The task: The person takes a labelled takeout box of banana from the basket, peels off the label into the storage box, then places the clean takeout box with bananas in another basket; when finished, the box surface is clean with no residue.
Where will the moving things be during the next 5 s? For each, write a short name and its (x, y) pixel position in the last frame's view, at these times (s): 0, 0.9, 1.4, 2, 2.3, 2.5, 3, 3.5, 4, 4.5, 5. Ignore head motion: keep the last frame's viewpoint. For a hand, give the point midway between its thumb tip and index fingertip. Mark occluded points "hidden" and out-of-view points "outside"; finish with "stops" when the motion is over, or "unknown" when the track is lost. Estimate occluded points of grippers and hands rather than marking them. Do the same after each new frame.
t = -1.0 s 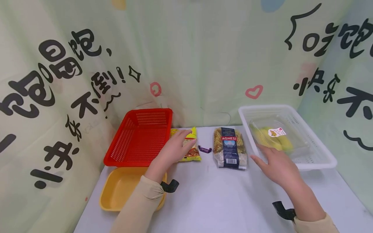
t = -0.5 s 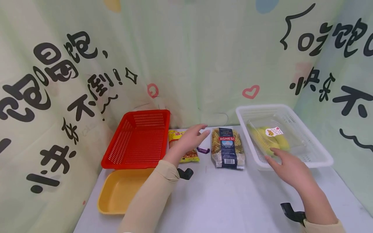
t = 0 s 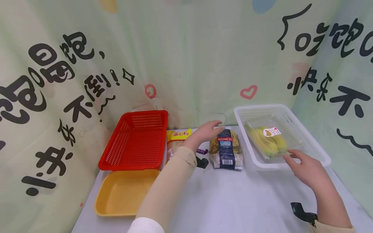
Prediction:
clear plastic box of bananas: (273, 137) (273, 137) (273, 137) (273, 137) (273, 137) (273, 137) (275, 137) (275, 137) (276, 132) (276, 128) (274, 125)
white banana label sticker: (272, 132) (272, 132) (272, 132) (272, 132) (272, 132) (272, 132) (274, 133) (273, 132) (274, 126) (275, 121) (272, 118)
left hand: (227, 124) (247, 119) (256, 121) (256, 121) (256, 121) (256, 123) (257, 123) (257, 122) (256, 117) (257, 113) (256, 108)
right hand: (288, 152) (299, 153) (300, 156) (305, 152) (305, 150) (305, 150) (304, 148) (305, 145) (308, 140) (310, 133) (308, 129)

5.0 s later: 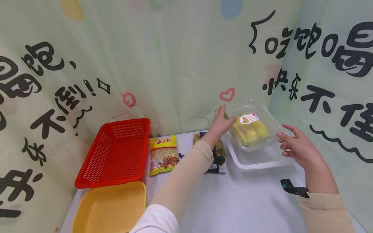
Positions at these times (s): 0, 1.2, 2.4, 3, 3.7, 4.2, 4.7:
clear plastic box of bananas: (251, 126) (239, 128) (213, 139) (206, 145) (205, 150) stops
white banana label sticker: (249, 118) (236, 121) (211, 131) (202, 138) (201, 144) (199, 144) (201, 141)
left hand: (234, 110) (219, 109) (195, 122) (186, 127) (185, 132) (181, 132) (174, 145)
right hand: (282, 127) (264, 132) (240, 141) (224, 121) (211, 122) (209, 124) (212, 122)

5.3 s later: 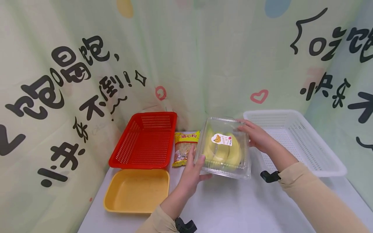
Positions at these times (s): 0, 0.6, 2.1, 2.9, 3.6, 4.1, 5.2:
clear plastic box of bananas: (224, 148) (220, 149) (217, 159) (218, 149) (218, 150) (215, 152) (211, 163)
white banana label sticker: (222, 139) (217, 141) (215, 150) (215, 140) (217, 142) (212, 144) (207, 154)
left hand: (205, 149) (201, 149) (196, 152) (184, 146) (185, 144) (189, 140) (187, 149)
right hand: (240, 124) (240, 124) (228, 129) (239, 127) (246, 133) (244, 138) (237, 151)

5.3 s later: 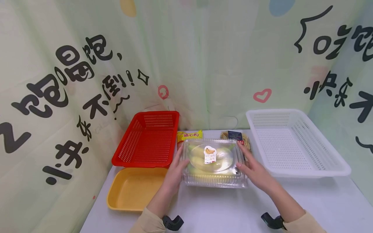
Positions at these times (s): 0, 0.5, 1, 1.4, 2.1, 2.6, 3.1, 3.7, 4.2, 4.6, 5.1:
clear plastic box of bananas: (214, 163) (217, 173) (216, 183) (215, 184) stops
white banana label sticker: (210, 155) (213, 165) (213, 173) (212, 175) stops
left hand: (190, 150) (193, 160) (194, 166) (193, 167) stops
right hand: (240, 152) (242, 159) (241, 163) (239, 163) (237, 163) (238, 163) (236, 160) (222, 171) (219, 178) stops

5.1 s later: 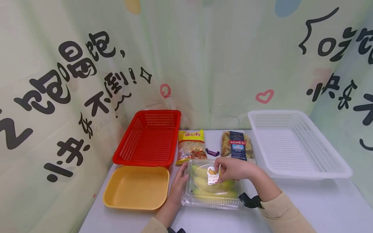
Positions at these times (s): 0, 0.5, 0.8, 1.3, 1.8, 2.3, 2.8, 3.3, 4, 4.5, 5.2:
white banana label sticker: (212, 175) (213, 176) (212, 176) (212, 175) (211, 175) (211, 175) (212, 173) (212, 171) (213, 164) (212, 163) (212, 158)
right hand: (221, 176) (222, 179) (221, 179) (221, 177) (220, 176) (220, 176) (218, 170) (217, 168) (218, 160) (217, 163) (219, 155)

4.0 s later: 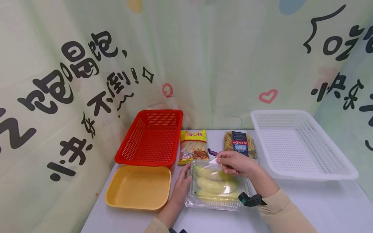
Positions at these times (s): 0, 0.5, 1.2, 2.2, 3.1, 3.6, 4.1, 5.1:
white banana label sticker: (214, 164) (214, 164) (214, 158) (216, 161) (212, 160) (213, 157) stops

